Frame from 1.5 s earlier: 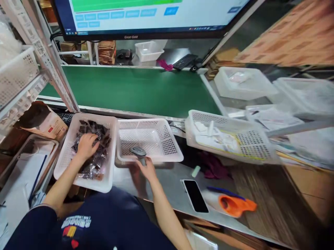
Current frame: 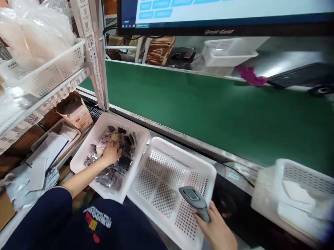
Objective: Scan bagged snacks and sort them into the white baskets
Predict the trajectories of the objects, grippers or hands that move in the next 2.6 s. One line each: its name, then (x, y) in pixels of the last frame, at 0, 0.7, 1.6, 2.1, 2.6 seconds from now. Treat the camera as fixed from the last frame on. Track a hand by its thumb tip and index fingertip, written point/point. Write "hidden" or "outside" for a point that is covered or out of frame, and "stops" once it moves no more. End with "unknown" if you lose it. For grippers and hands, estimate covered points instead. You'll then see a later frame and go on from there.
pink and white printed slip: (104, 142) hidden hidden (125, 159) (124, 165)
left hand: (120, 149)/(119, 143) (110, 140)/(111, 136) (112, 149)/(113, 150) (112, 156)/(115, 157) (110, 158)/(114, 160)

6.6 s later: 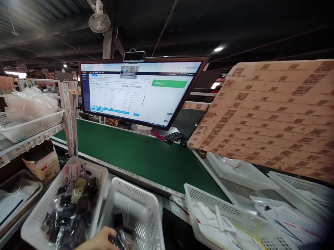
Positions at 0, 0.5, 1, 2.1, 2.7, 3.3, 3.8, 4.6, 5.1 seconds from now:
bunch of black and brown snack packets: hidden (110, 249) (105, 246) (112, 234) (129, 228) (129, 228) (129, 228) hidden hidden
brown snack packet: hidden hidden (149, 241) (128, 208) (128, 208) (128, 208) (128, 208) hidden hidden
bunch of black snack packets: hidden hidden hidden (59, 209) (70, 209) (61, 179) (97, 247) outside outside

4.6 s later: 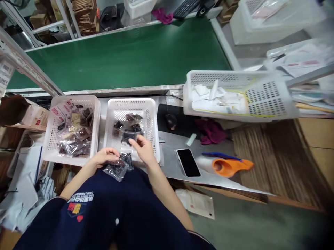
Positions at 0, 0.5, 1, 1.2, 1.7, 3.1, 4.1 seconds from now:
bunch of black snack packets: (118, 166) (112, 164) (117, 149) (129, 139) (129, 139) hidden hidden
bunch of dark brown snack packets: hidden hidden hidden hidden (80, 143) (116, 158) (109, 167)
left hand: (120, 159)/(116, 156) (115, 155)/(117, 149) (116, 143)/(118, 147) (93, 140)/(93, 136) (79, 143)/(82, 134) (114, 160)/(121, 146) unknown
right hand: (128, 139)/(130, 141) (131, 140)/(131, 140) (124, 146)/(123, 136) (145, 132)/(168, 120) (135, 140)/(147, 126) (122, 153)/(120, 144) (113, 162)/(114, 163)

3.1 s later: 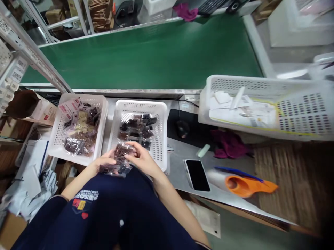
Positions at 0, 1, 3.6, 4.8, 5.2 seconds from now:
bunch of dark brown snack packets: (118, 160) (110, 168) hidden hidden hidden
right hand: (124, 155)/(123, 146) (114, 164)/(115, 165) (131, 155)/(127, 150) (122, 151)/(118, 143) (123, 149)/(134, 125)

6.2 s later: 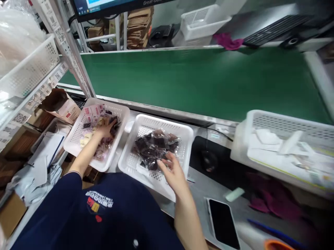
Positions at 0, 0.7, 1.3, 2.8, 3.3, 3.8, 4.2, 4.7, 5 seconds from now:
bunch of brown snack packets: (109, 127) (97, 128) (134, 160) (155, 159) hidden hidden hidden hidden hidden
bunch of cream and brown snack packets: (97, 138) (97, 138) (97, 138) (87, 133) (119, 157) (130, 171) (130, 170) (131, 171) (133, 174)
left hand: (112, 138)/(115, 121) (95, 132)/(95, 128) (128, 168)/(135, 158) (91, 138)/(87, 133) unknown
right hand: (158, 158)/(168, 151) (145, 159)/(148, 151) (143, 157)/(142, 147) (155, 160)/(171, 148) (128, 163)/(128, 151) (146, 172)/(142, 168) (150, 163)/(153, 160) (166, 158)/(169, 156) (135, 162)/(136, 153)

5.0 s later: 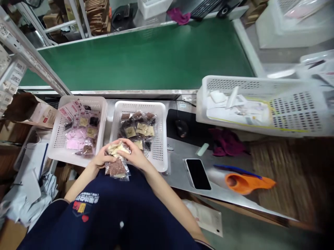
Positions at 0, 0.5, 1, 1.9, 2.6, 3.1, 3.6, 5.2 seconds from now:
bunch of cream and brown snack packets: (118, 161) (118, 160) (138, 156) (135, 147) (135, 147) hidden hidden hidden
bunch of pink and mixed snack packets: hidden hidden (88, 128) (89, 128) (68, 128) (109, 138) (111, 148) (137, 130)
left hand: (117, 161)/(119, 142) (117, 157)/(115, 137) (111, 149)/(107, 140) (93, 141)/(94, 121) (71, 130)/(67, 124) (107, 138)/(103, 131) unknown
right hand: (118, 150)/(118, 141) (121, 154)/(124, 140) (134, 153)/(139, 141) (141, 141)/(156, 127) (133, 144)/(136, 136) (112, 149)/(112, 135) (118, 159)/(113, 157) (140, 145)/(153, 128)

